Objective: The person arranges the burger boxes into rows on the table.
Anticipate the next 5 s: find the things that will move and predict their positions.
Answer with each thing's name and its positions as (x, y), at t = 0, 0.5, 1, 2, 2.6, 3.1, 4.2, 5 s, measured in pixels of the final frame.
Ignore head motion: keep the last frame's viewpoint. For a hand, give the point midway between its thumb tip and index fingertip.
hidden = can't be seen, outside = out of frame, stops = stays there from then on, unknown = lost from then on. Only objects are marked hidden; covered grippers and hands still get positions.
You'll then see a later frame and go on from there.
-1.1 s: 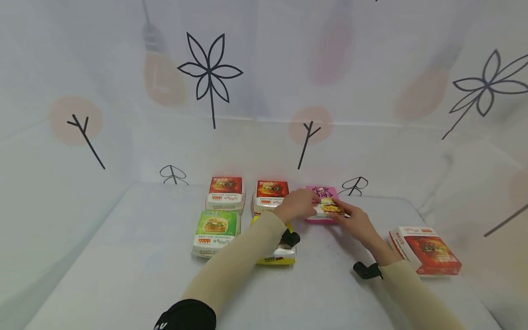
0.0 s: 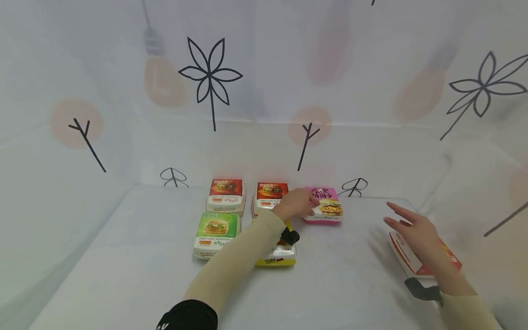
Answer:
red and white burger box: (423, 252) (423, 252) (412, 250) (358, 248) (344, 248) stops
left hand: (326, 211) (325, 210) (325, 210) (326, 210) (326, 211) (325, 208) (331, 225) (337, 247)
right hand: (396, 211) (439, 233) (427, 238) (370, 238) (355, 238) (352, 237) (355, 229) (355, 236)

